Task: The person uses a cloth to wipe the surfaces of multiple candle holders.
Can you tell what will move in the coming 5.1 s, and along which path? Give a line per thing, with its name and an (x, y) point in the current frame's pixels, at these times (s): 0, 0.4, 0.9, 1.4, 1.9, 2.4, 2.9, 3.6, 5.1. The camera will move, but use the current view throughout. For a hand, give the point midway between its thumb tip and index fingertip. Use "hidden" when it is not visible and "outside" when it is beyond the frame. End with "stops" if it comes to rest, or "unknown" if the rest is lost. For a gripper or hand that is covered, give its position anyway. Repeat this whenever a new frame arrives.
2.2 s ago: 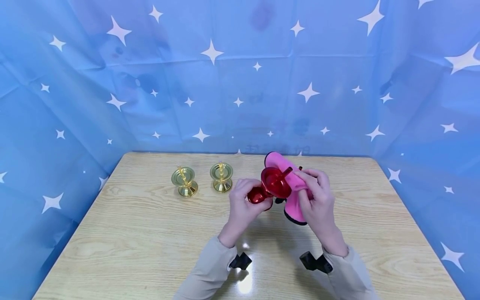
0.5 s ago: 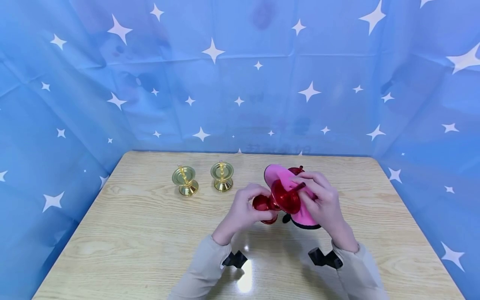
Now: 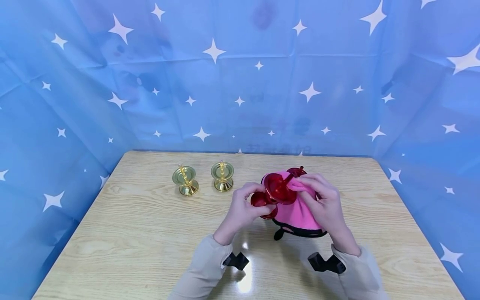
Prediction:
red metal candle holder: (272, 194) (269, 185) (280, 185) (285, 183) (284, 181) (272, 170) (266, 166) stops
pink cloth with black trim: (295, 208) (279, 217) (285, 217) (287, 216) (288, 211) (281, 214) (280, 197) (273, 205) (271, 205)
left hand: (278, 200) (275, 190) (283, 196) (278, 194) (277, 193) (268, 183) (262, 181) (258, 178) (257, 180)
right hand: (303, 186) (297, 188) (303, 186) (307, 182) (303, 177) (291, 187) (276, 183) (278, 181) (281, 181)

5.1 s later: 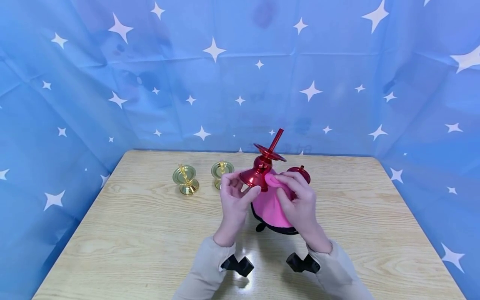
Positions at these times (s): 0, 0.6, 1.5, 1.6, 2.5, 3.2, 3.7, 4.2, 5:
red metal candle holder: (263, 165) (264, 166) (266, 172) (266, 172) (265, 175) (261, 173) stops
pink cloth with black trim: (271, 205) (275, 203) (277, 207) (277, 207) (278, 208) (289, 201) (300, 202) (308, 203) (310, 204)
left hand: (257, 180) (260, 178) (270, 182) (270, 182) (271, 182) (268, 176) stops
right hand: (282, 181) (287, 174) (288, 180) (288, 180) (287, 180) (306, 180) (319, 181) (330, 184) (333, 183)

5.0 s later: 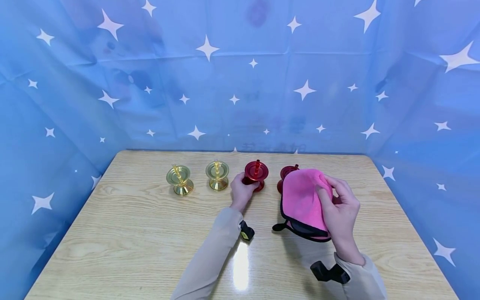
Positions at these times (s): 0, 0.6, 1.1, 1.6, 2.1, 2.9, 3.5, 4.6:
left hand: (261, 178) (261, 178) (261, 178) (250, 185) (230, 186) (224, 181) (225, 182) (233, 179)

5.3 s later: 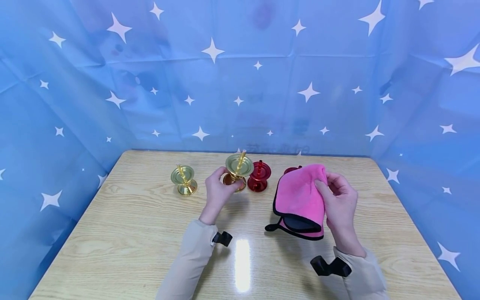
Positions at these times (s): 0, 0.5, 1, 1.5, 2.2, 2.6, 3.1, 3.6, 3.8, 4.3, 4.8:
gold metal candle holder: (237, 172) (243, 172) (253, 173) (258, 175) (263, 177) (262, 178) (258, 173) (260, 177) (260, 177) (256, 176) (256, 173)
pink cloth with black trim: (300, 200) (293, 197) (285, 188) (285, 187) (282, 187) (282, 186) (286, 184) (278, 189) (280, 187) (282, 189) (271, 188)
left hand: (244, 178) (249, 178) (258, 178) (264, 180) (267, 182) (267, 183) (262, 179) (262, 182) (262, 183) (261, 181) (261, 177)
right hand: (323, 177) (318, 173) (311, 166) (301, 163) (291, 169) (295, 168) (303, 165) (288, 172) (292, 170) (293, 172) (282, 177)

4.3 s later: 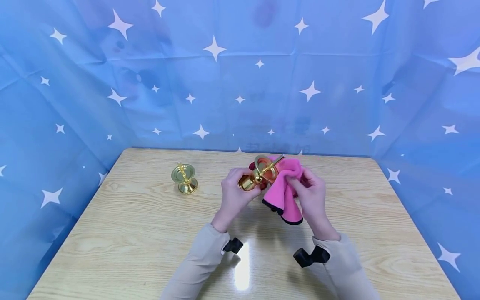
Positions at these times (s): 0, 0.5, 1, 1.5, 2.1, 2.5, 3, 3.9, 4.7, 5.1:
gold metal candle holder: (257, 175) (257, 172) (253, 171) (256, 176) (260, 178) (258, 175) (257, 174) (261, 172) (271, 180) (269, 176)
pink cloth with black trim: (283, 188) (273, 187) (278, 195) (280, 187) (283, 186) (282, 201) (276, 201) (269, 205) (272, 210) (274, 210)
left hand: (262, 180) (262, 177) (258, 175) (262, 181) (267, 184) (263, 179) (259, 178) (266, 179) (274, 184) (272, 182)
right hand: (295, 172) (283, 176) (288, 179) (289, 176) (291, 169) (287, 179) (283, 178) (281, 179) (288, 178) (286, 175)

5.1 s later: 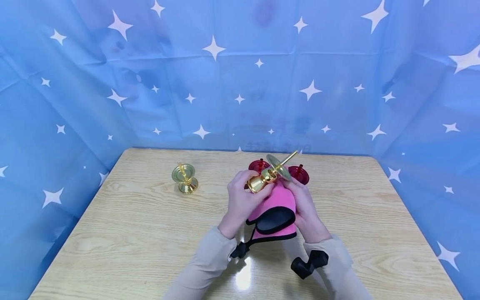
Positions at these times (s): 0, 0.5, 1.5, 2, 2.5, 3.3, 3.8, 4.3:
gold metal candle holder: (269, 176) (264, 169) (264, 163) (261, 164) (260, 162) (267, 168) (255, 160) (255, 162)
pink cloth with black trim: (274, 209) (271, 206) (274, 196) (273, 201) (271, 204) (270, 204) (270, 203) (263, 202)
left hand: (272, 181) (268, 177) (261, 176) (258, 177) (256, 175) (260, 180) (254, 175) (255, 174)
right hand: (286, 175) (284, 179) (283, 177) (279, 180) (276, 184) (278, 170) (276, 178) (277, 177)

